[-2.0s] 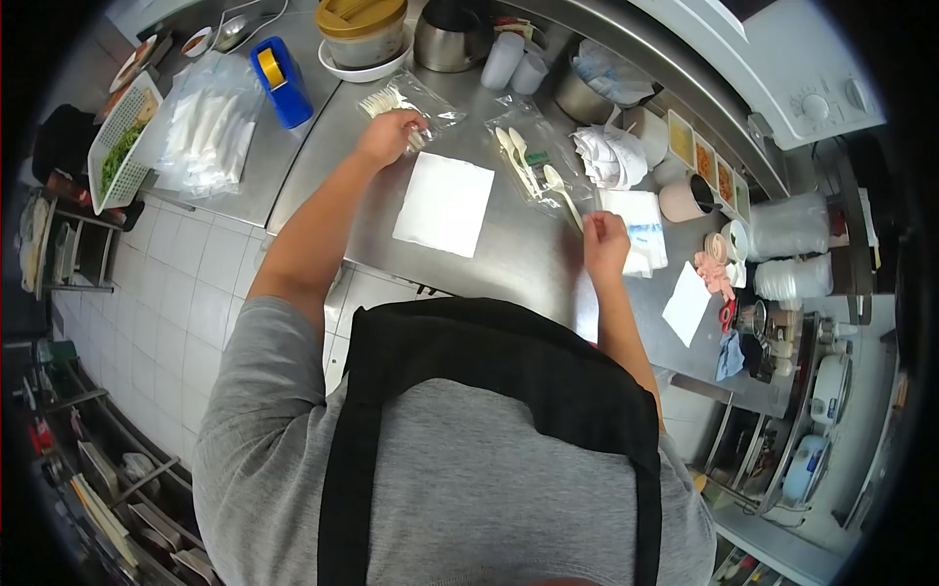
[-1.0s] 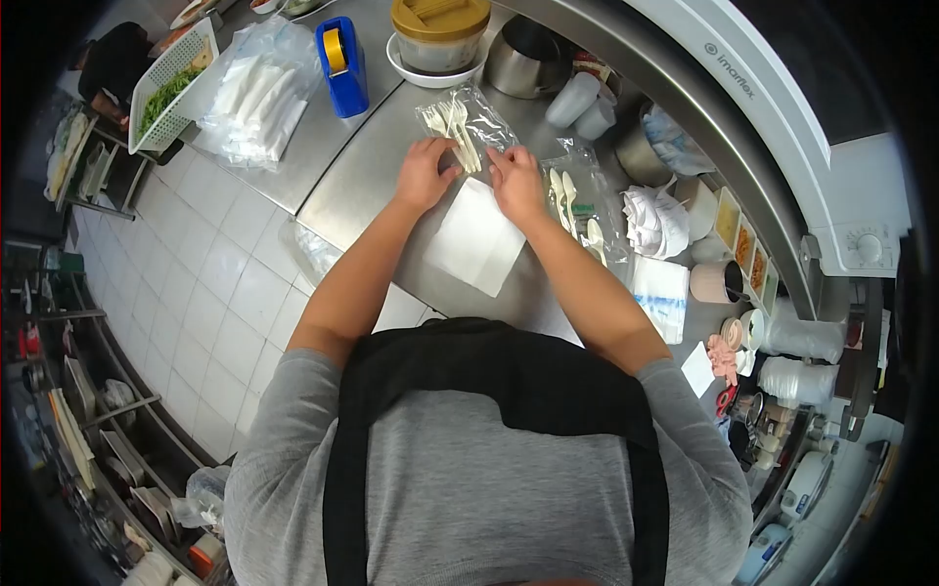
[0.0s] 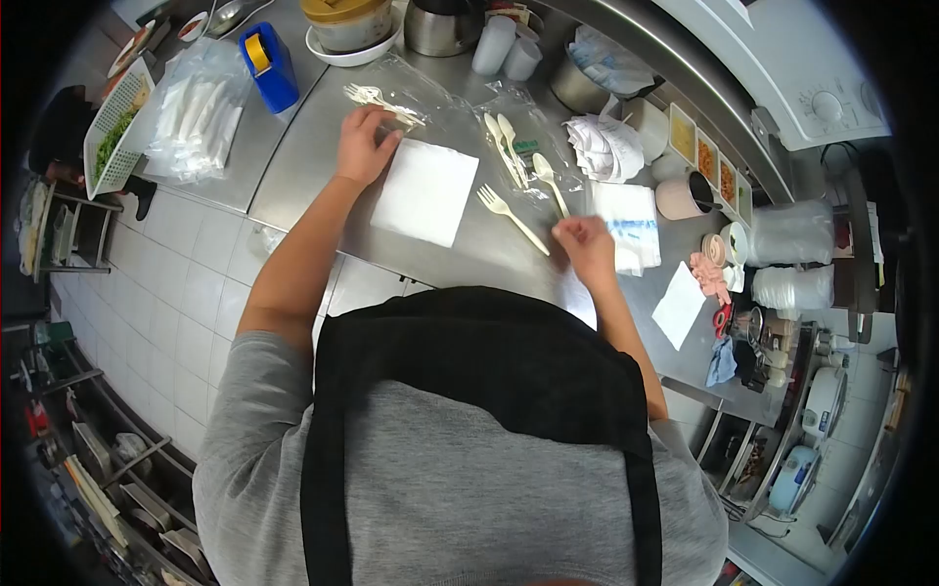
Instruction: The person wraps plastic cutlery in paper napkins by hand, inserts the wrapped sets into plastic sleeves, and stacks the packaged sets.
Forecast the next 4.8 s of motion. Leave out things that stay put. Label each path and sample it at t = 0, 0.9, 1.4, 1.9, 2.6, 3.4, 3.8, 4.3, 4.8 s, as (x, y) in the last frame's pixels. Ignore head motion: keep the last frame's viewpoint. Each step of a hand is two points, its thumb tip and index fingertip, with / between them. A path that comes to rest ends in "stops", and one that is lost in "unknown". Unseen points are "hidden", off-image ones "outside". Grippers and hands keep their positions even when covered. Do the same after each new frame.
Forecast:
white paper napkin: (424, 192) (426, 187) (429, 224) (426, 233) (423, 211) (431, 215) (549, 263) (663, 338) (678, 281)
white plastic fork: (511, 217) (511, 217) (508, 212) (447, 205) hidden hidden hidden hidden hidden
white plastic spoon: (550, 182) (570, 218) (520, 206) (445, 199) hidden hidden hidden hidden hidden
left hand: (395, 133)/(392, 115) (443, 242)/(448, 222) (392, 281)/(407, 264) (386, 278)/(400, 263) (392, 231)/(393, 222) (410, 202)/(407, 194) (537, 210)/(542, 197) (643, 227)/(632, 216) (633, 228)/(633, 221)
right hand: (556, 232)/(565, 229) (573, 248)/(582, 239) (535, 233)/(538, 226) (462, 225)/(466, 218) (433, 245)/(436, 225) (447, 204)/(426, 172) (576, 285)/(564, 276) (679, 361)/(674, 351) (692, 301)/(687, 290)

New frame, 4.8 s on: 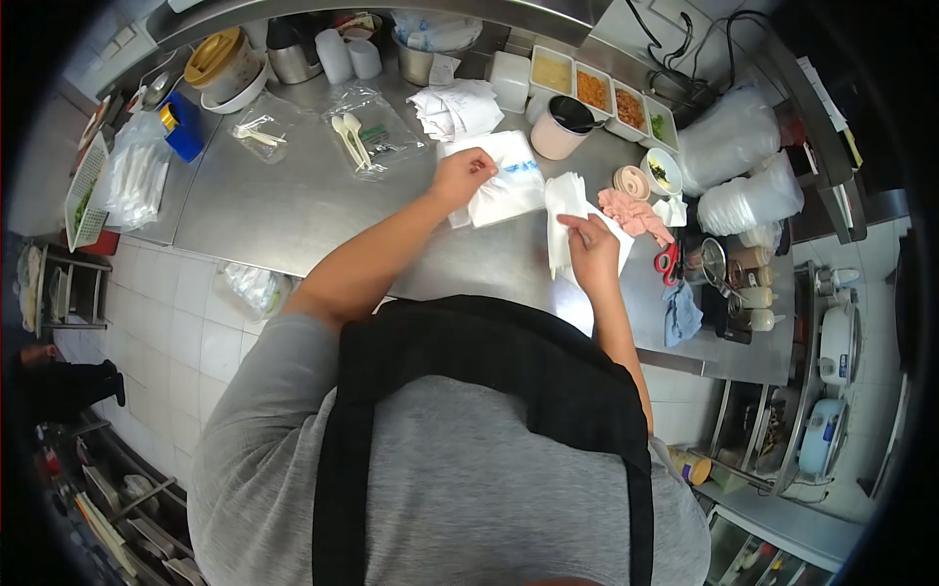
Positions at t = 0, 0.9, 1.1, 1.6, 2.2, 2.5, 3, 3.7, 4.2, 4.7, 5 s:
white paper napkin: (565, 217) (458, 198) (458, 198) (460, 209) (481, 194) (475, 199) (470, 191) (470, 190) (472, 183) (464, 187) (465, 145)
clear plastic sleeve: (489, 176) (405, 180) (399, 185) (404, 192) (414, 198) (410, 195) (430, 196) (433, 194) (445, 199) (442, 210) (416, 172)
left hand: (492, 174)/(491, 167) (392, 172)/(396, 176) (379, 178)/(380, 179) (395, 178)/(390, 176) (378, 191)/(379, 197) (383, 192)/(374, 190) (440, 185)/(440, 183) (436, 187)/(430, 184) (460, 196)/(440, 186) (440, 198)/(435, 198) (372, 147)/(377, 141)
right hand: (576, 232)/(564, 219) (473, 209)/(449, 195) (476, 213)/(453, 199) (477, 222)/(455, 209) (494, 207)/(475, 190) (488, 216)/(466, 203) (483, 212)/(462, 198) (483, 210)/(463, 196) (468, 203)/(466, 194) (466, 198)/(472, 196) (455, 165)/(460, 160)

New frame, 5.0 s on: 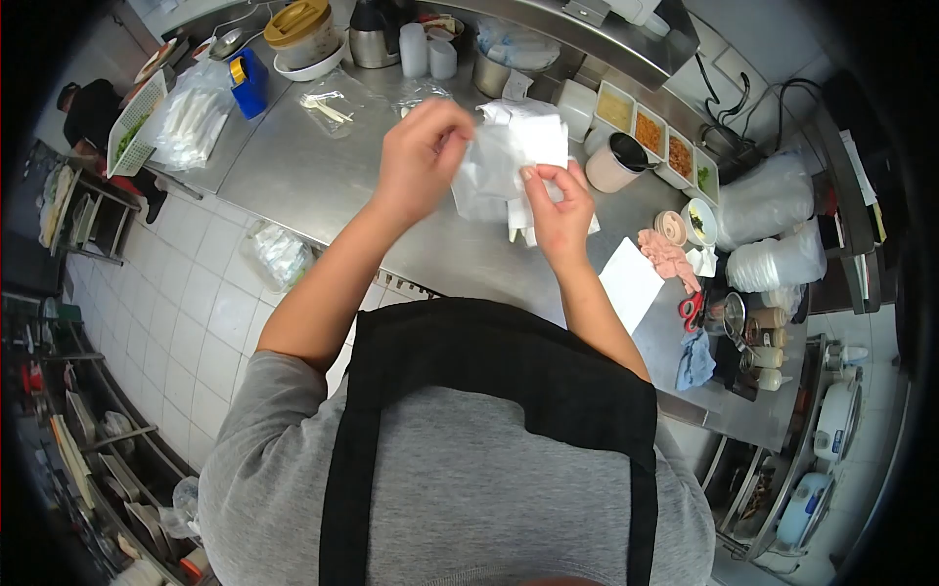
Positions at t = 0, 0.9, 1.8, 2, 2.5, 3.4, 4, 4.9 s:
white paper napkin: (538, 158) (485, 211) (449, 184) (434, 185) (408, 243) (277, 183) (259, 165) (217, 170)
clear plastic sleeve: (491, 173) (358, 176) (408, 222) (374, 246) (395, 253) (216, 157) (179, 146) (165, 148)
left hand: (458, 139)/(466, 135) (430, 205)/(443, 193) (471, 295)/(513, 266) (459, 269)/(485, 232) (410, 193)/(407, 156) (260, 167)/(265, 168) (249, 164)/(253, 156) (203, 171)/(208, 165)
right hand: (526, 175)/(531, 171) (493, 236)/(484, 219) (461, 201)/(454, 175) (468, 232)/(455, 190) (435, 266)/(411, 245) (329, 182)/(327, 172) (337, 140)/(338, 137) (312, 106)/(338, 83)

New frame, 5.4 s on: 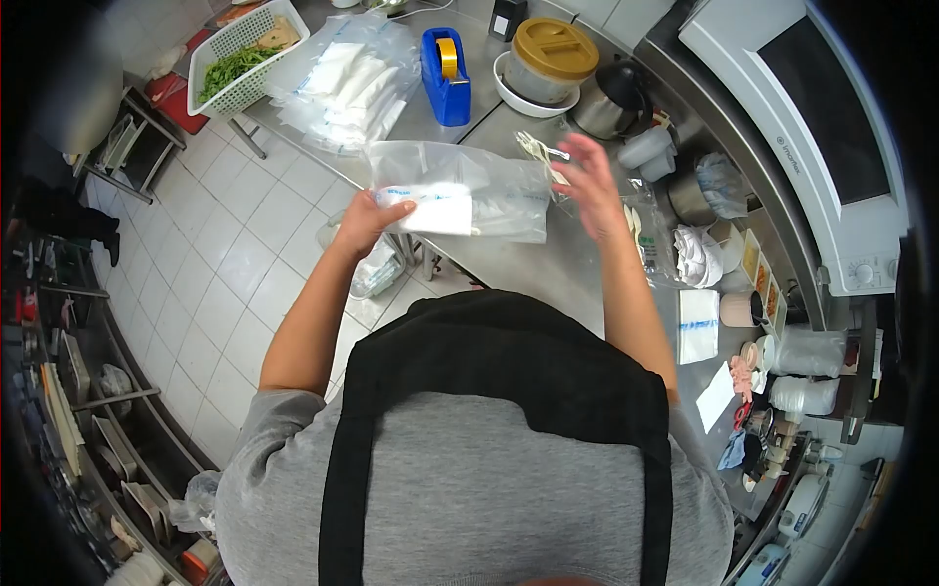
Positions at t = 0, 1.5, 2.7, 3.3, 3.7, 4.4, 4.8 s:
white paper napkin: (430, 208) (342, 37) (398, 89) hidden hidden hidden hidden
clear plastic sleeve: (458, 192) (365, 11) (410, 70) (543, 190) (543, 190) hidden hidden
white dish of fried food: (755, 480) (755, 480) (755, 480) (755, 480) (756, 478) (763, 464) (778, 451)
left hand: (413, 205)/(413, 194) (331, 45)/(332, 41) (417, 92)/(359, 80) (720, 450)/(746, 436) (546, 516)/(539, 502) (682, 502)/(679, 490) (715, 470)/(700, 464)
right hand: (562, 172)/(569, 143) (619, 247)/(624, 240) (785, 438)/(788, 440) (773, 517)/(772, 516) (750, 486)/(741, 481) (756, 471)/(756, 471) (775, 462)/(775, 461)

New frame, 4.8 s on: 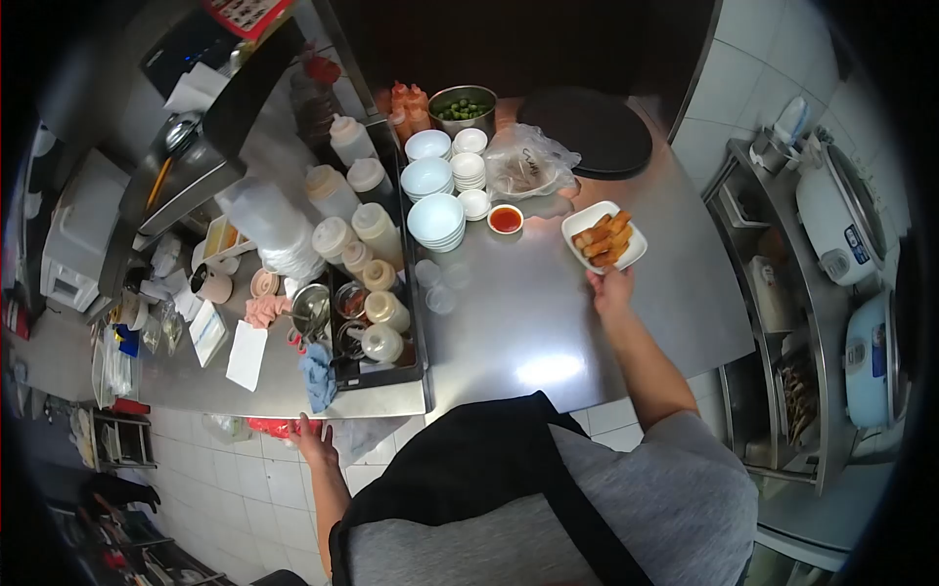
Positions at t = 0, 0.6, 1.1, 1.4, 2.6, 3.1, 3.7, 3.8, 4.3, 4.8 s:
white dish of fried food: (605, 239) (603, 132) (582, 131) (568, 137) stops
printed paper order ticket: hidden hidden hidden hidden hidden hidden (129, 272) (173, 325) (161, 293) (181, 298)
left hand: (301, 415)/(291, 419) (298, 401)/(289, 411) (305, 403)/(288, 412) (308, 399)/(290, 410) (301, 461)/(283, 458) (236, 445)/(215, 441) (163, 407)/(148, 383) (162, 395)/(153, 370) (156, 291)/(153, 287) (179, 305)/(159, 293)
right hand: (602, 263)/(621, 255) (595, 144)/(605, 139) (591, 102)/(598, 104) (239, 49)/outside (157, 160)/(154, 114) (78, 122)/(89, 88) (136, 286)/(133, 253) (184, 337)/(178, 317) (202, 371)/(201, 359) (222, 394)/(221, 380)

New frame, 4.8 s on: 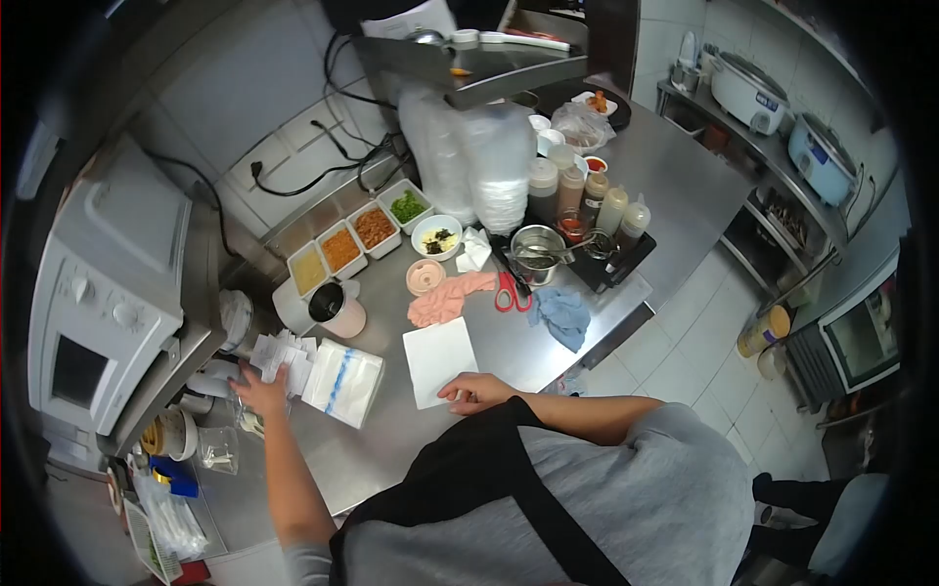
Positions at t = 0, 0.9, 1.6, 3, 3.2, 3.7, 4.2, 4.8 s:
white paper napkin: (440, 360) (440, 360) (429, 347) (322, 460) stops
white plastic fork: hidden hidden hidden (208, 465) (203, 469) (264, 516) (264, 516) (291, 500)
white plastic spoon: hidden hidden hidden (246, 430) (243, 430) (249, 429) (318, 399) (314, 422)
left hand: (281, 367)/(240, 363) (378, 410)/(346, 402) (363, 434)/(348, 426) (228, 464)/(229, 456) (226, 464)/(224, 455) (271, 473)/(258, 457) (256, 471)/(238, 458) (289, 523)/(279, 517)
right hand: (453, 412)/(441, 396) (534, 379)/(525, 375) (438, 365)/(437, 367) (272, 442)/(270, 431) (270, 433)/(272, 426) (273, 422)/(269, 415) (341, 382)/(343, 375) (330, 409)/(323, 404)

